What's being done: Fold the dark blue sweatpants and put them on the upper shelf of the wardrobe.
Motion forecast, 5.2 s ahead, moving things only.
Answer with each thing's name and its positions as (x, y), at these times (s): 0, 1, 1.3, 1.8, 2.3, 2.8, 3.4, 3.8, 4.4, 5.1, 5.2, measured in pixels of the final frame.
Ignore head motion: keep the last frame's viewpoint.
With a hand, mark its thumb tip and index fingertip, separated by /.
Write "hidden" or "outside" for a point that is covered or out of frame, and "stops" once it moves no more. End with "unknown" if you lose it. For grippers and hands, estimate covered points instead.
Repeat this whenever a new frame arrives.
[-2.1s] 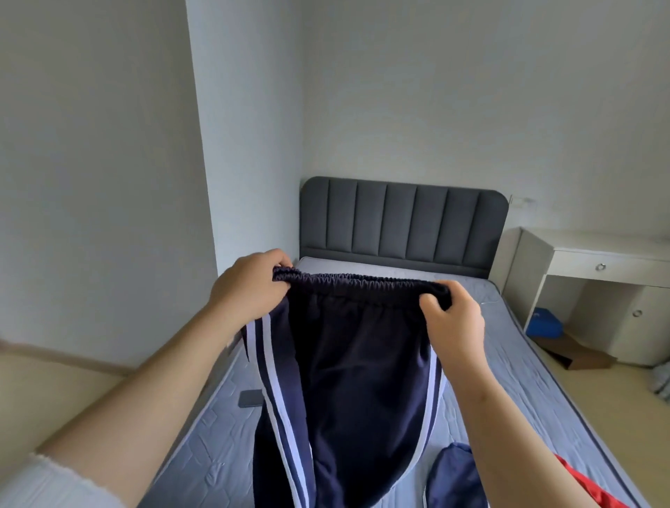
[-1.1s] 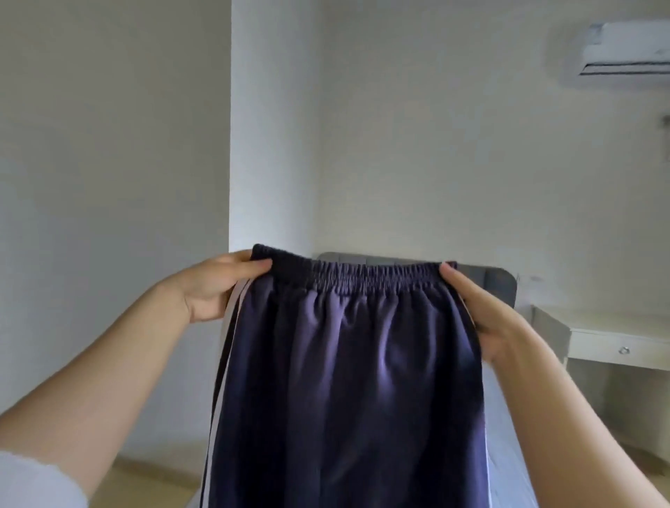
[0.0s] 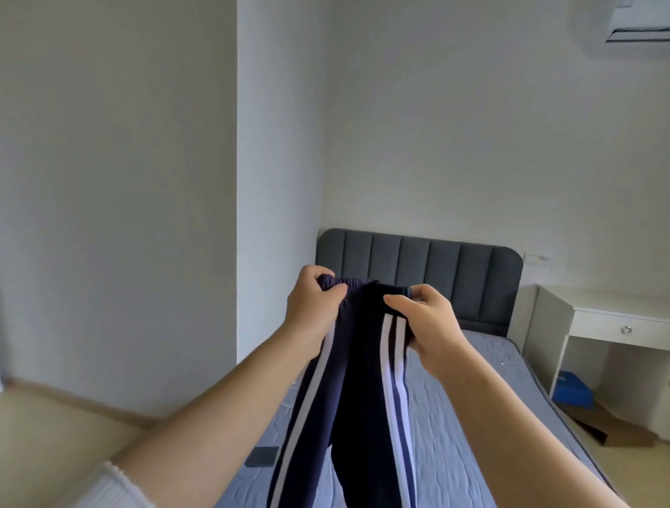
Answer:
dark blue matte sweatpants with white stripes: (354, 388) (337, 367) (342, 381) (336, 365) (353, 347) (337, 344) (338, 304) (328, 492) outside outside outside
left hand: (340, 283)/(334, 275) (311, 273)/(327, 227) (352, 276)/(340, 249) (328, 284)/(319, 252) (314, 282)/(331, 248) (314, 257)/(316, 246) (300, 230)/(302, 230) (286, 436)/(293, 429) outside (305, 497)/(290, 480) outside
right hand: (382, 295)/(392, 297) (353, 291)/(373, 246) (338, 296)/(365, 250) (352, 282)/(376, 258) (391, 274)/(382, 260) (369, 262)/(372, 256) (372, 239)/(378, 223) (346, 460)/(348, 446) outside (350, 507)/(366, 484) outside

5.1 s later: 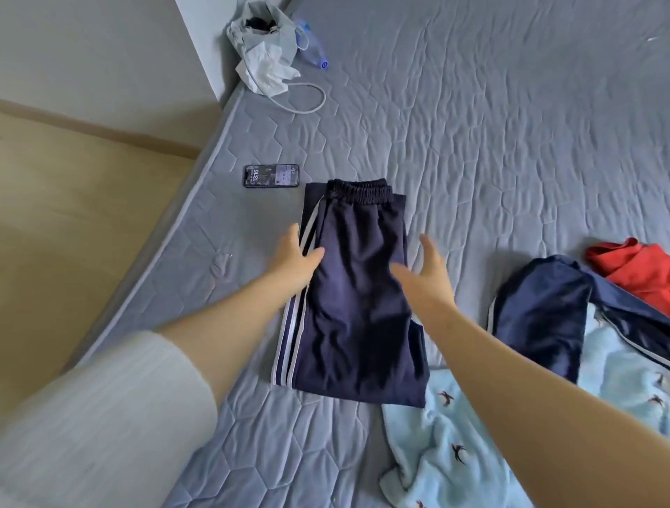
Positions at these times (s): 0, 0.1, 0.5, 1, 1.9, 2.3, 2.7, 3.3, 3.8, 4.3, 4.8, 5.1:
dark blue matte sweatpants with white stripes: (354, 299) (354, 299) (354, 299) (334, 358) (332, 429) (331, 419) (338, 423) (344, 403) (344, 403) (331, 468) (333, 470) (344, 419)
left hand: (320, 243)/(295, 219) (320, 297)/(308, 265) (308, 393)/(327, 362) (263, 454)/(280, 450) (318, 360)/(289, 320) (304, 351)/(296, 328) (317, 355)/(315, 331) outside outside outside (287, 437)/(283, 442) (328, 366)/(317, 320)
right hand: (394, 260)/(421, 228) (376, 317)/(391, 282) (375, 386)/(359, 357) (362, 461)/(340, 445) (362, 366)/(383, 351) (351, 356)/(355, 345) (390, 360)/(397, 344) outside outside outside (395, 468)/(390, 473) (393, 381)/(429, 348)

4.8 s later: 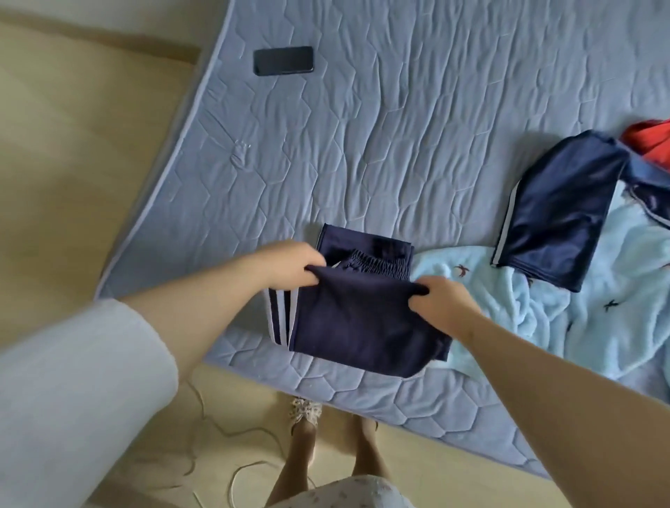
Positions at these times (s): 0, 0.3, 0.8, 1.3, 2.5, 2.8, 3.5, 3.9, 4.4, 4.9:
dark blue matte sweatpants with white stripes: (358, 312) (368, 273) (369, 276) (342, 320) hidden hidden hidden hidden hidden hidden
left hand: (318, 275)/(314, 280) (352, 228)/(341, 186) (331, 290)/(312, 286) (310, 332)/(306, 342) unknown
right hand: (416, 300)/(411, 303) (414, 242)/(450, 213) (387, 287)/(408, 290) (368, 324)/(368, 335) unknown

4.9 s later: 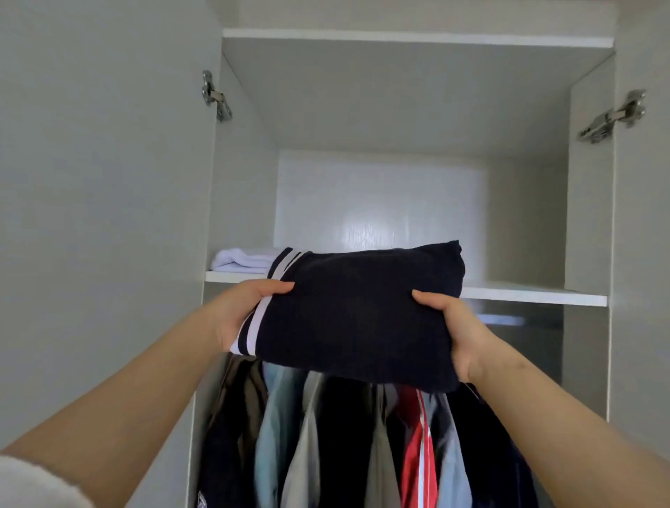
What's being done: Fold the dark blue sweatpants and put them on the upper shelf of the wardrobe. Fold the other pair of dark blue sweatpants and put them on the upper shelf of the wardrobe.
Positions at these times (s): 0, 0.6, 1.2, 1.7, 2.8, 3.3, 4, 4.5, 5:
dark blue matte sweatpants with white stripes: (354, 314) (308, 222) (286, 249) (283, 251) (290, 248) (290, 248) hidden hidden hidden
left hand: (294, 291)/(299, 303) (268, 211)/(266, 210) (241, 227)/(241, 223) (262, 240)/(262, 249) (268, 236)/(272, 238) (417, 302)/(425, 300) unknown
right hand: (407, 296)/(395, 303) (339, 208)/(339, 215) (317, 238)/(333, 241) (301, 243)/(301, 254) (331, 250)/(329, 239) (465, 327)/(466, 313) unknown

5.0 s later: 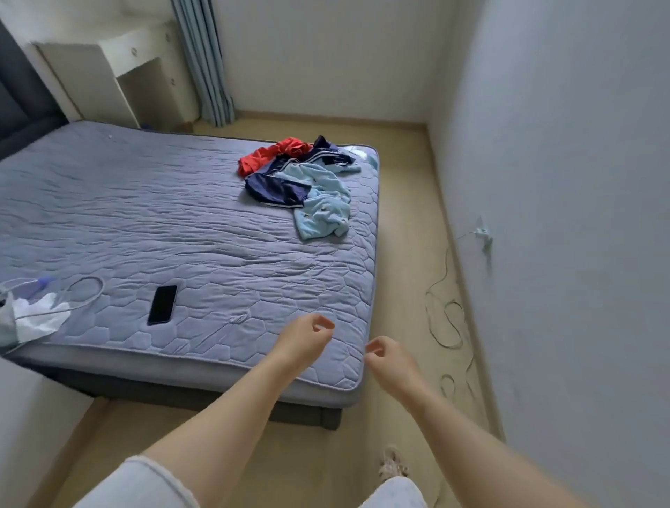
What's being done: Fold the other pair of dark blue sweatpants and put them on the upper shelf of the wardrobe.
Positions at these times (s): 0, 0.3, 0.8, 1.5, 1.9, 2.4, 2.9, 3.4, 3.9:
dark blue shiny sweatpants with white stripes: (283, 180) (283, 180) (283, 180) (283, 180) (283, 180) (283, 180) (292, 170) (302, 157) (256, 109)
left hand: (330, 328)/(336, 325) (389, 247)/(394, 245) (411, 183)/(413, 182) (343, 135)/(345, 135) (334, 138)/(335, 136) (326, 159)/(329, 156) (325, 165)/(325, 160) (314, 109)/(311, 109) (277, 2)/outside
right hand: (366, 354)/(362, 347) (424, 262)/(418, 260) (452, 190)/(446, 193) (372, 137)/(367, 140) (352, 134)/(348, 139) (338, 147)/(335, 149) (334, 152)/(333, 149) (318, 105)/(314, 98) (283, 10)/(286, 14)

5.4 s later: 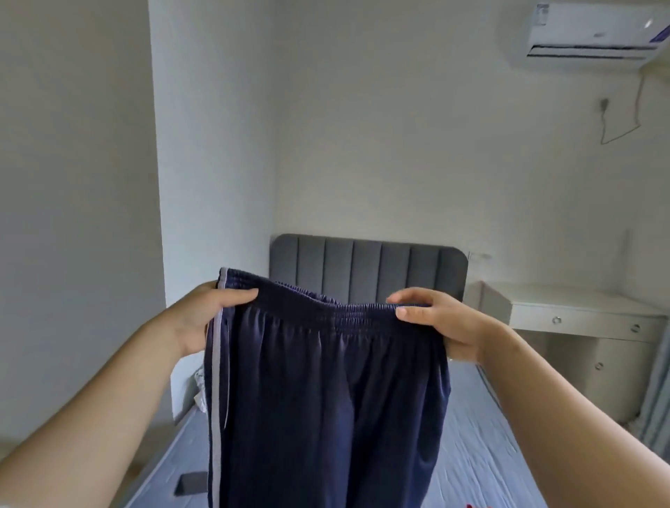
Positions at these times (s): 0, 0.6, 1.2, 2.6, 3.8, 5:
dark blue shiny sweatpants with white stripes: (327, 398) (350, 463) (359, 435) (337, 347) (303, 307) outside
left hand: (257, 295)/(265, 296) (307, 373)/(303, 373) (400, 348)/(367, 325) (281, 236)/(298, 243) (263, 234)/(254, 227) outside
right hand: (389, 315)/(387, 310) (382, 379)/(385, 381) (397, 310)/(368, 322) (387, 227)/(359, 245) (354, 227)/(349, 231) outside

